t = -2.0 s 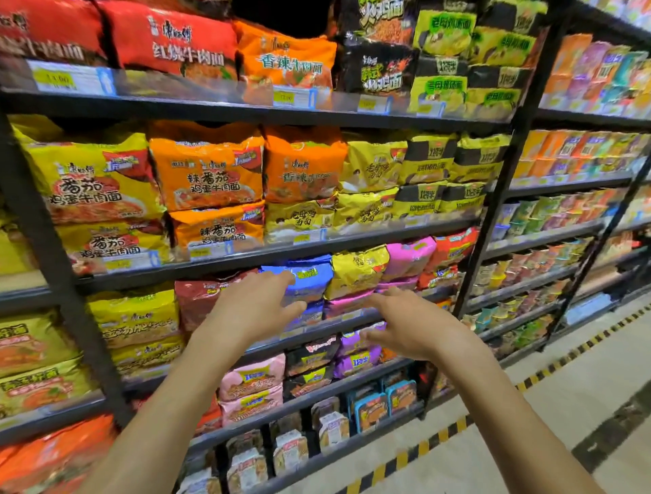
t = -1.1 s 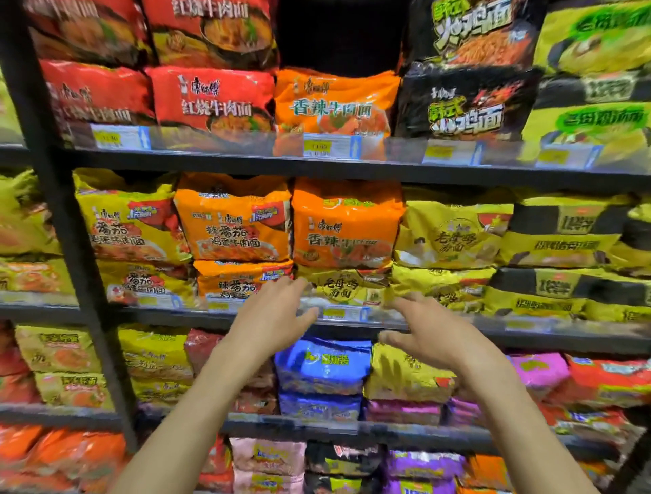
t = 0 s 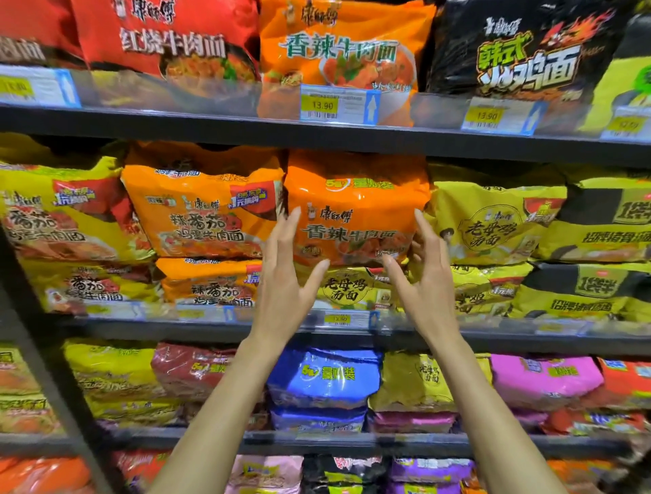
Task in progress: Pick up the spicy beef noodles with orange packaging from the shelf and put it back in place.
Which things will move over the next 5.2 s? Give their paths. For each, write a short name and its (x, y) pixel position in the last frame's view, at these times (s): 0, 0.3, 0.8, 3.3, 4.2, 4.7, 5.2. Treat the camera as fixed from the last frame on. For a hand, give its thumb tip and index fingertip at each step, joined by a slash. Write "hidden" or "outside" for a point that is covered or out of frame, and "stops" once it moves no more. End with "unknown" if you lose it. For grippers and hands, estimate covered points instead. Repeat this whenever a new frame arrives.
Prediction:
orange spicy beef noodle pack: (355, 212) (353, 210) (353, 213) hidden outside outside outside
right hand: (385, 257)/(421, 211) (378, 249)/(416, 203) (370, 254)/(410, 210) unknown

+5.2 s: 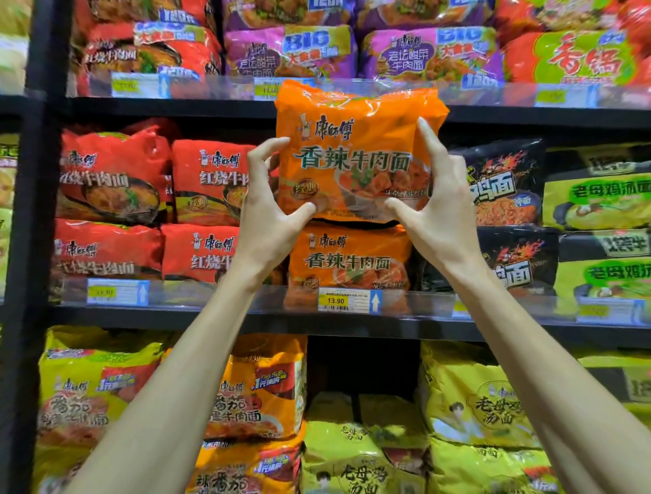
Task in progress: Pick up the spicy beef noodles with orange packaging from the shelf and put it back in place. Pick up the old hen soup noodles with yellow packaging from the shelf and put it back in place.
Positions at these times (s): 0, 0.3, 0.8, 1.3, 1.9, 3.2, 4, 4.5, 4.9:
orange spicy beef noodle pack: (356, 155) (356, 176) (354, 180) (355, 181) (350, 182) (354, 185) (356, 186) (352, 198) (352, 198)
left hand: (318, 201)/(283, 146) (326, 214)/(293, 163) (326, 213)/(298, 167) (328, 213)/(302, 168) (316, 219)/(292, 172) (305, 215)/(291, 172) (300, 214)/(287, 169) (301, 263)/(289, 240) (335, 406)/(328, 365)
right hand: (388, 198)/(428, 124) (380, 209)/(421, 146) (375, 208)/(410, 152) (371, 208)/(405, 153) (374, 213)/(408, 151) (374, 213)/(404, 161) (379, 210)/(414, 152) (399, 288)/(414, 244) (424, 466)/(406, 383)

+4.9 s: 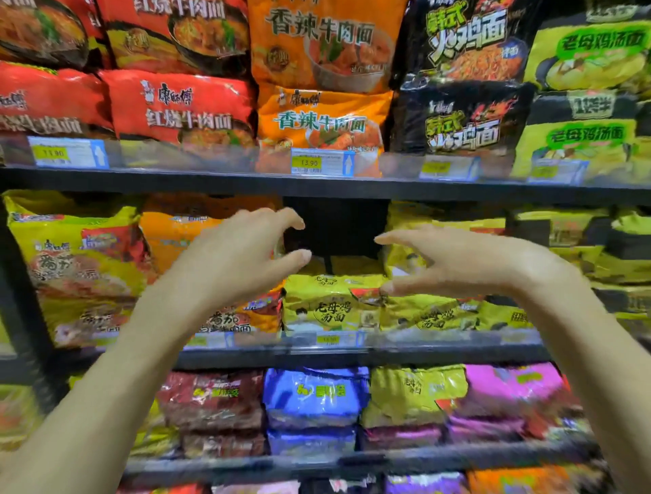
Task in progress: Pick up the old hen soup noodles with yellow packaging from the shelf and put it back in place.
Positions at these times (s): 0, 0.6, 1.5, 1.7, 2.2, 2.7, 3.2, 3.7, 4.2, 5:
left hand: (311, 249)/(303, 220) (398, 402)/(376, 358) outside outside outside outside outside/(395, 459) (396, 456)/(367, 413) (392, 432)/(366, 397) (391, 447)/(371, 416)
right hand: (382, 286)/(372, 233) (501, 442)/(473, 370) outside outside outside outside outside/(515, 466) (447, 453)/(461, 408) (434, 429)/(462, 395) (439, 438)/(469, 406)

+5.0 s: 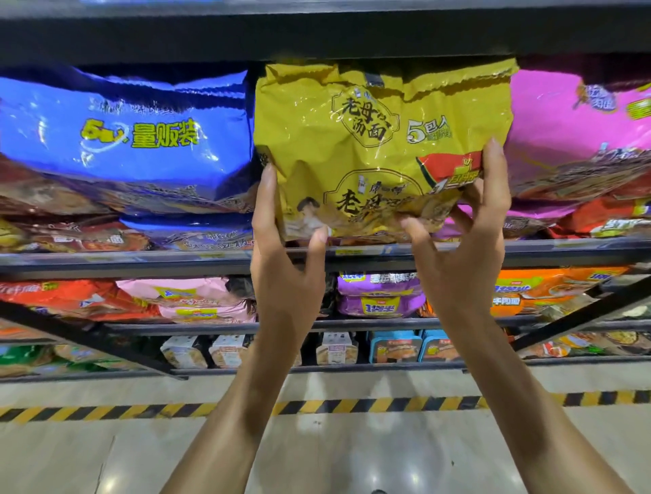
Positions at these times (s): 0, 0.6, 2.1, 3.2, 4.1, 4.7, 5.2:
yellow old hen soup noodle pack: (376, 158) (376, 211) hidden hidden hidden hidden hidden
left hand: (320, 229)/(266, 171) (315, 285)/(248, 220) unknown
right hand: (411, 216)/(493, 148) (430, 269)/(536, 164) unknown

